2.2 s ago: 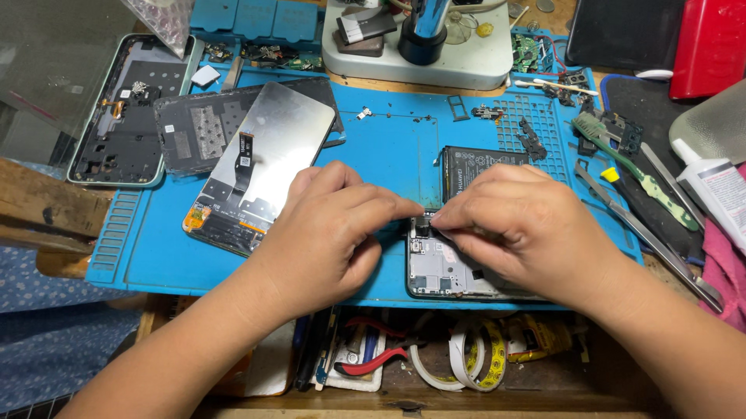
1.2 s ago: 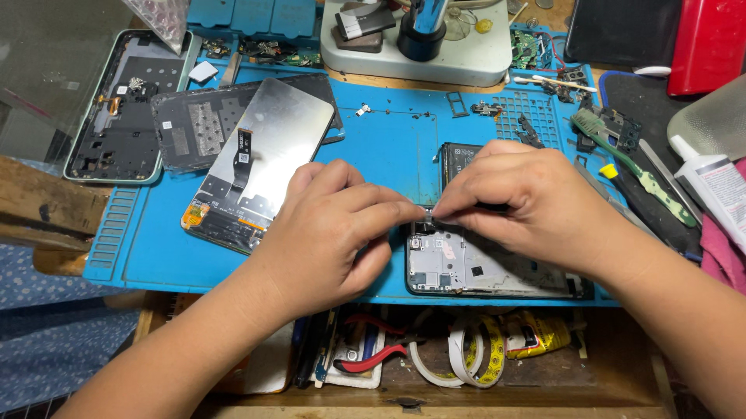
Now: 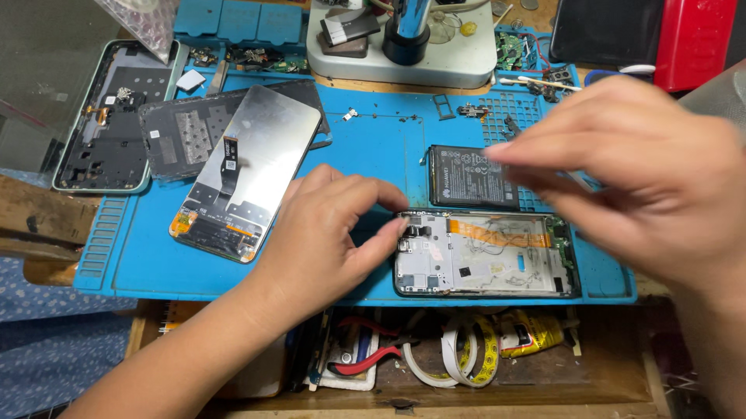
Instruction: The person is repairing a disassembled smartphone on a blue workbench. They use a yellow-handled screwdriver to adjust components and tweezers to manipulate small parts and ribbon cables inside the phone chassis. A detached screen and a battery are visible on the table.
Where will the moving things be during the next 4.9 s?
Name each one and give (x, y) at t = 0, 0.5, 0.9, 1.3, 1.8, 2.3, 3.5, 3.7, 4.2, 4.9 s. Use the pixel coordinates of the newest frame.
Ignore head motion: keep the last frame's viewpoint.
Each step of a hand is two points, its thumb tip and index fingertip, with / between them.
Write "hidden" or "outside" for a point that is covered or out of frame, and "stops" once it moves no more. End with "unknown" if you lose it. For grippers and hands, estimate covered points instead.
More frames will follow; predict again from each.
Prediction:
open smartphone chassis: (486, 255) (478, 264) (482, 260) (485, 264) (504, 256) (488, 257) stops
left hand: (398, 231)/(393, 212) (380, 245)/(392, 219) (382, 245)/(397, 222) (394, 233)/(400, 202) (393, 252)/(395, 229) (394, 245)/(391, 229) stops
right hand: (521, 183)/(507, 153) (432, 249)/(423, 218) (432, 231)/(425, 209) (420, 231)/(411, 213) (407, 270)/(400, 242) (570, 143)/(569, 122) (483, 95)/(481, 89) (485, 116)/(491, 106) (480, 189)/(472, 176) (483, 184)/(469, 172)

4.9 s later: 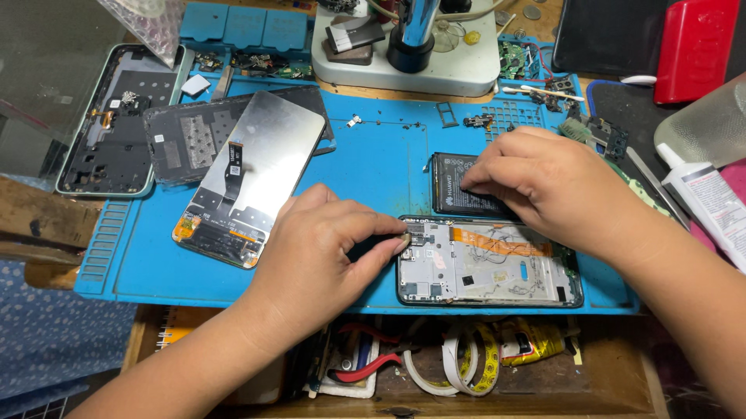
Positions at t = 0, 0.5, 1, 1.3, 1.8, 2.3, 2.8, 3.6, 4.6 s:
right hand: (487, 192)/(472, 181) (480, 185)/(476, 174) (470, 192)/(478, 184) (484, 184)/(483, 175) (473, 187)/(476, 179) (475, 203)/(482, 192) (476, 244)/(483, 226) (505, 287)/(475, 247) (681, 219)/(685, 213)

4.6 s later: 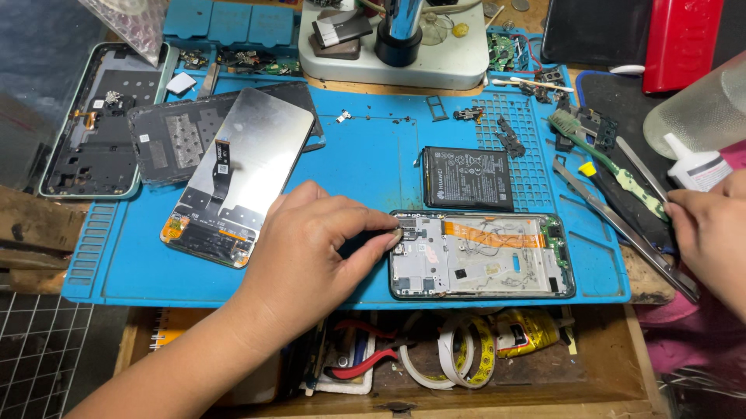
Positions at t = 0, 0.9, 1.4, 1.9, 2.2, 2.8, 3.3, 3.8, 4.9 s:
open smartphone chassis: (480, 255) (481, 258) (478, 258) (476, 256) (477, 256) (478, 255) (476, 256) (474, 256) (464, 256)
curved metal tweezers: (647, 177) (662, 197) (631, 194) (694, 183) (687, 258) (550, 255) (535, 250) (531, 252) (474, 238)
right hand: (668, 209)/(672, 202) (651, 194)/(655, 195) (615, 195)/(617, 176) (705, 249)/(692, 216) (709, 299)/(672, 253) (580, 269)/(556, 240) (562, 265)/(538, 233) (560, 262)/(534, 235) (494, 262)/(469, 230)

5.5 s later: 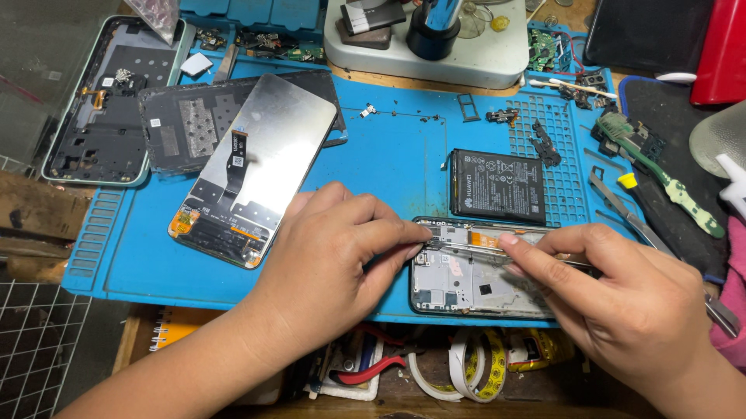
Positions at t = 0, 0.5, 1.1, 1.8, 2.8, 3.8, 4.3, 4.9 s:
open smartphone chassis: (501, 270) (500, 269) (501, 269) (499, 273) (517, 311) (500, 365) (432, 273) (409, 265)
curved metal tweezers: (519, 254) (514, 247) (513, 246) (511, 242) (524, 394) (606, 392) (584, 254) (585, 266)
left hand: (409, 256)/(423, 237) (407, 254)/(421, 238) (404, 256)/(423, 238) (414, 264)/(420, 242) (406, 333)/(405, 310) (416, 296)/(593, 250) (399, 329)/(414, 208) (395, 335)/(388, 212)
right hand: (526, 277)/(503, 239) (531, 269)/(508, 231) (528, 272)/(500, 235) (551, 279)/(494, 228) (544, 376)/(522, 337) (536, 329)/(531, 320) (572, 240)/(544, 208) (602, 284)/(599, 248)

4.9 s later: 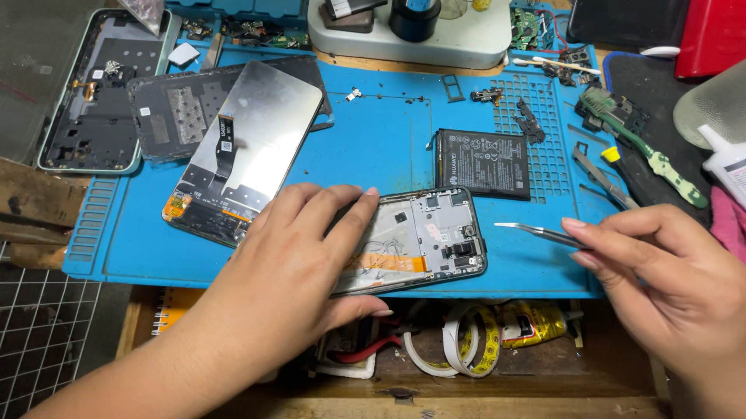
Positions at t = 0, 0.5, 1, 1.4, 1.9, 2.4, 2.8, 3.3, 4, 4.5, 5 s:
open smartphone chassis: (390, 242) (383, 244) (381, 244) (378, 242) (383, 244) (387, 258) (385, 259) (389, 261) stops
curved metal tweezers: (565, 239) (472, 244) (499, 238) (493, 239) (563, 233) (581, 272) (581, 283) (576, 281) (570, 285) stops
left hand: (379, 312)/(367, 191) (390, 311)/(387, 202) (385, 310)/(390, 210) (418, 312)/(444, 255) (441, 287)/(477, 247) (444, 258)/(456, 245) (461, 246)/(464, 234) (463, 236)/(464, 226) (467, 228)/(466, 216) stops
right hand: (583, 256)/(577, 220) (472, 270)/(461, 233) (487, 262)/(484, 245) (490, 263)/(486, 246) (580, 251)/(559, 216) (615, 286)/(597, 258) (619, 303)/(578, 279) (617, 305)/(571, 281) (602, 306)/(561, 287) (597, 303)/(556, 287) (630, 322)/(565, 285)

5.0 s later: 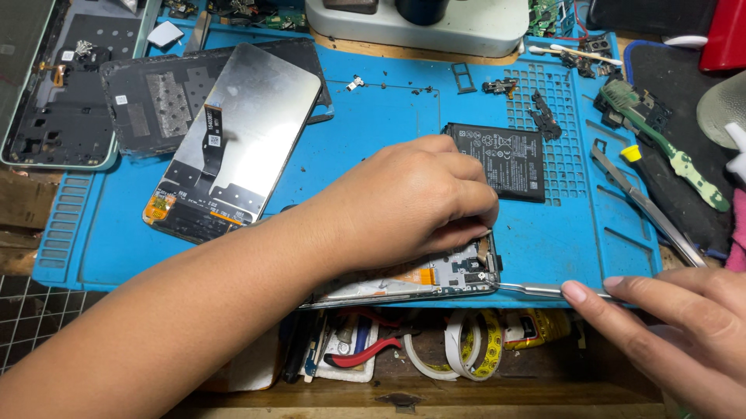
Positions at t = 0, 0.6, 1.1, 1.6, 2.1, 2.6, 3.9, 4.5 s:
curved metal tweezers: (577, 291) (572, 296) (570, 287) (576, 292) (574, 291) (574, 290) (581, 257) (584, 261)
left hand: (477, 237)/(479, 222) (477, 239)/(480, 226) (476, 240)/(479, 224) (476, 241)/(478, 226) (477, 240)/(479, 224) (477, 240)/(479, 224) (492, 259)/(498, 244) (487, 255)/(484, 235)
right hand: (638, 330)/(576, 293) (605, 311)/(568, 299) (621, 324)/(575, 289) (622, 316)/(579, 292) (615, 320)/(576, 295) (612, 314)/(572, 290) (597, 274)/(603, 249) (626, 283)/(612, 261)

